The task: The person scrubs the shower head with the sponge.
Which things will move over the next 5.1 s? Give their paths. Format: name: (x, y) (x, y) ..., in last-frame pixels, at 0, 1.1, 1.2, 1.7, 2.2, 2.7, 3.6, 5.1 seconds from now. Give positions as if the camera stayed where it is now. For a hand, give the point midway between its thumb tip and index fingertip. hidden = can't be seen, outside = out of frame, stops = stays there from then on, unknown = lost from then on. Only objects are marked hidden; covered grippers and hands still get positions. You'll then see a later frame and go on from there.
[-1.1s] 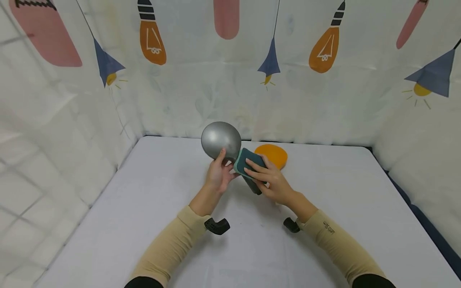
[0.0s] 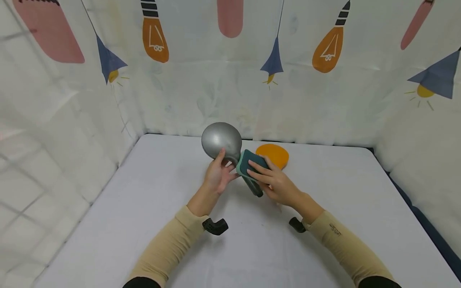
green sponge: (252, 165) (246, 167) (244, 173) (249, 187) (244, 168) (246, 192) (244, 196) (244, 174)
left hand: (218, 147) (217, 152) (213, 151) (210, 150) (226, 157) (215, 152) stops
right hand: (245, 179) (241, 182) (241, 189) (244, 201) (238, 184) (241, 205) (240, 211) (239, 191)

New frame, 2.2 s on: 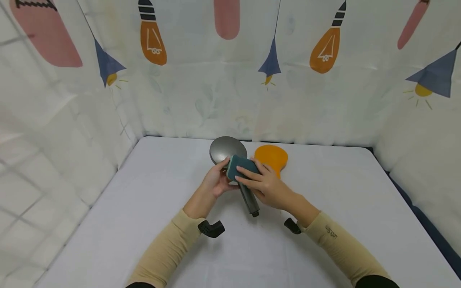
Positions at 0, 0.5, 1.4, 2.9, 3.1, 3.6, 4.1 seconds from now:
gray shower head: (230, 154) (227, 157) (228, 156) (225, 154) (219, 154) (212, 156) (208, 158)
green sponge: (242, 169) (244, 193) (242, 197) (242, 175) (243, 186) (253, 170) (256, 170)
left hand: (225, 159) (213, 153) (211, 152) (210, 153) (207, 152) (211, 159) (203, 161)
right hand: (236, 185) (240, 207) (239, 213) (238, 192) (239, 200) (246, 184) (248, 183)

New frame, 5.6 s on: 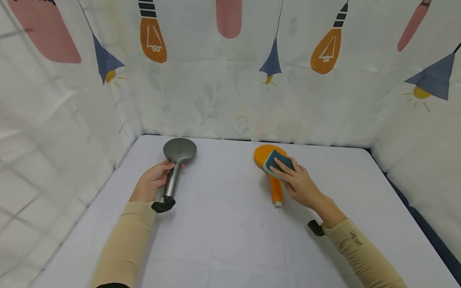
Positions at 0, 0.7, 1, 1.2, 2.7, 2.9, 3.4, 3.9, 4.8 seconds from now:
orange shower head: (267, 160) (267, 160) (267, 160) (267, 160) (267, 160) (267, 160) (267, 160) (277, 163) (256, 150)
green sponge: (277, 164) (287, 161) (290, 161) (292, 159) (311, 157) (312, 156) (314, 156) (315, 155) (311, 153)
right hand: (270, 175) (279, 171) (282, 170) (284, 168) (302, 162) (303, 161) (306, 159) (306, 158) (302, 154)

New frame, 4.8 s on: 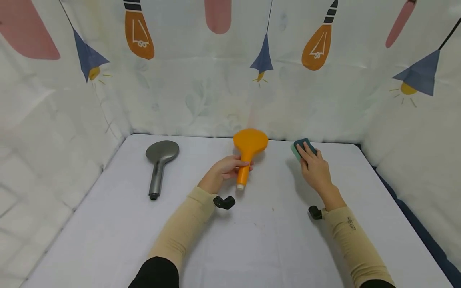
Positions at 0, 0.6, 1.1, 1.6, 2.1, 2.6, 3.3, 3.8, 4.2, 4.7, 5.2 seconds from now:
orange shower head: (248, 151) (244, 152) (239, 149) (238, 149) (234, 153) (235, 150) (234, 149) (229, 154) (235, 147) (231, 148) (235, 151)
green sponge: (303, 150) (296, 147) (282, 138) (264, 132) (238, 139) (255, 128) (258, 129) (233, 141) (256, 126) (241, 135) (250, 131)
left hand: (243, 162) (235, 168) (230, 167) (228, 165) (227, 166) (225, 167) (224, 167) (223, 166) (221, 161) (218, 158) (221, 161)
right hand: (295, 152) (287, 148) (273, 142) (252, 135) (228, 149) (244, 133) (248, 132) (224, 151) (246, 132) (233, 144) (240, 138)

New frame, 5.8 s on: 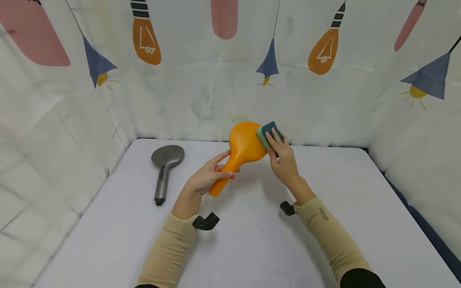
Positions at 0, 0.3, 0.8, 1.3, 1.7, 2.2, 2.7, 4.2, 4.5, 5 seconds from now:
orange shower head: (241, 150) (236, 152) (237, 148) (235, 149) (238, 150) (243, 154) (245, 160) (243, 164) (245, 159) (249, 154)
green sponge: (270, 136) (250, 147) (270, 137) (258, 142) (265, 138) (260, 136) (255, 134) (245, 144) (250, 136) (257, 128)
left hand: (225, 162) (223, 160) (222, 158) (223, 158) (225, 160) (229, 164) (233, 167) stops
right hand: (259, 142) (241, 157) (259, 144) (251, 152) (255, 146) (252, 144) (244, 142) (235, 156) (238, 151) (245, 140)

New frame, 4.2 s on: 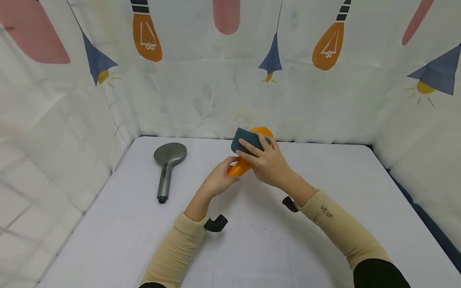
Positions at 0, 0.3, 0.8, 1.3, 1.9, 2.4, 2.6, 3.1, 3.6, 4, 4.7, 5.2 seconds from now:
orange shower head: (245, 162) (248, 158) (251, 152) (245, 158) (253, 152) (255, 152) (257, 147) (258, 148) (258, 149) (261, 149) (257, 148) (250, 148)
green sponge: (248, 142) (252, 134) (260, 126) (248, 136) (264, 125) (264, 127) (273, 122) (273, 125) (274, 126) (285, 125) (289, 130) (278, 134)
right hand: (238, 155) (240, 149) (247, 138) (240, 148) (255, 135) (258, 137) (266, 131) (267, 134) (269, 134) (282, 127) (288, 127) (271, 142)

